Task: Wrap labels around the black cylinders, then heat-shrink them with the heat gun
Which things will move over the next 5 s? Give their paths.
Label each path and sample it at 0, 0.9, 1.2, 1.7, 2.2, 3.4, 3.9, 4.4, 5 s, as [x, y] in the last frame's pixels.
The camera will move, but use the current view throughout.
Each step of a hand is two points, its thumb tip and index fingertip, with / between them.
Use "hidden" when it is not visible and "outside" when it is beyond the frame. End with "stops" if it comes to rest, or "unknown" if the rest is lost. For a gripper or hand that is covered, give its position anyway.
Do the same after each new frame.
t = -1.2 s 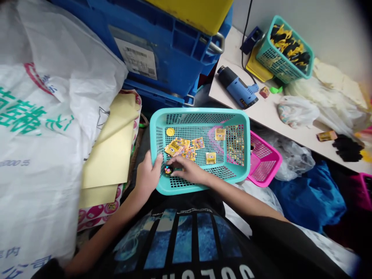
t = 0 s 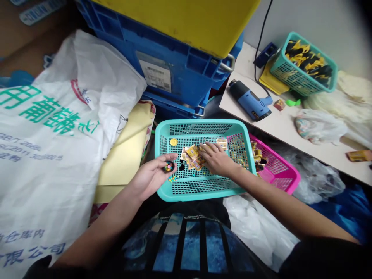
black cylinder: [169, 167] [175, 161] [183, 159] [198, 142] [214, 155] [254, 168] [236, 166] [234, 159] [243, 154]
yellow round cap: [174, 142] [189, 154] [188, 162] [200, 147] [215, 158] hidden [243, 161] [239, 153] [242, 151]
left hand: [168, 165]/[174, 157] [171, 159]/[178, 155] [187, 162]/[188, 155] [204, 155]/[207, 132] [215, 163]/[231, 138] [219, 151]/[221, 154] [230, 145]/[222, 144] [223, 142]/[219, 135] [213, 140]/[210, 140]
right hand: [200, 163]/[195, 154] [191, 147]/[182, 147] [189, 158]/[190, 158] [202, 143]/[185, 139] [221, 153]/[204, 144] [260, 161]/[251, 159] [237, 151]/[225, 146] [225, 148]/[222, 152] [250, 142]/[241, 147]

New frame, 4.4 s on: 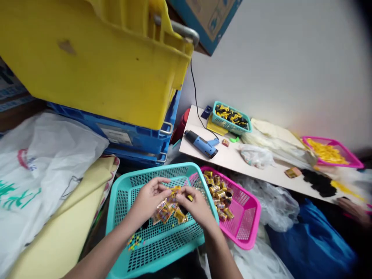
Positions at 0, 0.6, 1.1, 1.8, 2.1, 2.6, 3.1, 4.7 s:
black cylinder: [185, 205] [192, 197] [181, 194] [170, 204] [167, 206] [168, 209] [164, 211] [168, 208]
yellow round cap: [189, 198] [189, 195] [189, 193] [177, 204] [177, 206] [177, 207] [174, 212] [177, 209]
yellow printed label sleeve: [174, 192] [166, 192] [165, 196] [164, 204] [165, 207] [166, 209] [163, 211] [166, 208]
left hand: [172, 190]/[170, 182] [163, 190]/[163, 189] [161, 193]/[164, 191] [171, 210]/[171, 196] [174, 212]/[175, 199] [166, 210]/[174, 201] [174, 219]/[176, 204] [172, 213]/[175, 202]
right hand: [175, 195]/[176, 199] [195, 185]/[191, 190] [184, 196]/[185, 187] [179, 201]/[173, 194] [178, 201]/[168, 197] [181, 203]/[170, 196] [176, 209]/[164, 197] [180, 204]/[167, 201]

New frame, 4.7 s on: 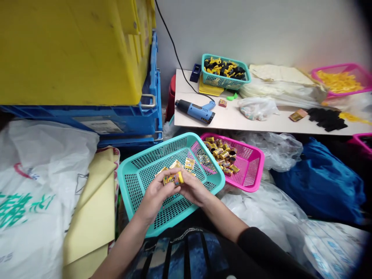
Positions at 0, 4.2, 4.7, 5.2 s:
teal basket of black and yellow parts: [226, 72] [228, 66] [242, 60] [263, 103]
right hand: [182, 173]/[171, 173] [222, 81]/[224, 81] [241, 82]/[238, 85] [274, 136]/[265, 132]

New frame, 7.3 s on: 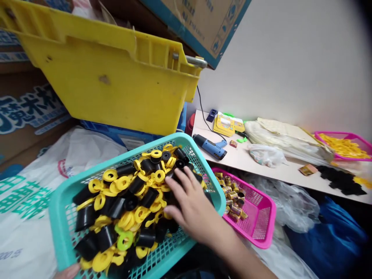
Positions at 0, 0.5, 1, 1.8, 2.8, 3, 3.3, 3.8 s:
teal basket of black and yellow parts: hidden hidden [154, 203] [155, 206] [151, 217] [142, 220] [139, 222] [136, 223]
right hand: [166, 206]/[166, 177] [144, 244]/[135, 218] [165, 181]/[157, 174] [146, 207]/[145, 203] [100, 242]/[104, 225] [135, 229]/[133, 228] [123, 221]/[122, 216] [124, 236]/[128, 231]

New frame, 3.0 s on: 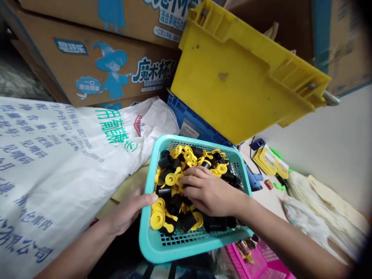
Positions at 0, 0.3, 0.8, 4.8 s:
right hand: [189, 198]/[183, 196] [192, 187]/[187, 182] [186, 198]/[185, 196] [200, 260]/[191, 219]

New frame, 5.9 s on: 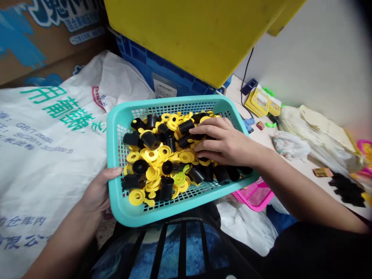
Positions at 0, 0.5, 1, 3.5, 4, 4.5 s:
teal basket of black and yellow parts: [179, 157] [178, 157] [173, 156] [278, 99] stops
right hand: [200, 154]/[194, 150] [203, 178]/[194, 169] [212, 153]/[204, 147] [286, 123]/[278, 122] [249, 158]/[243, 157] [190, 157]/[194, 147]

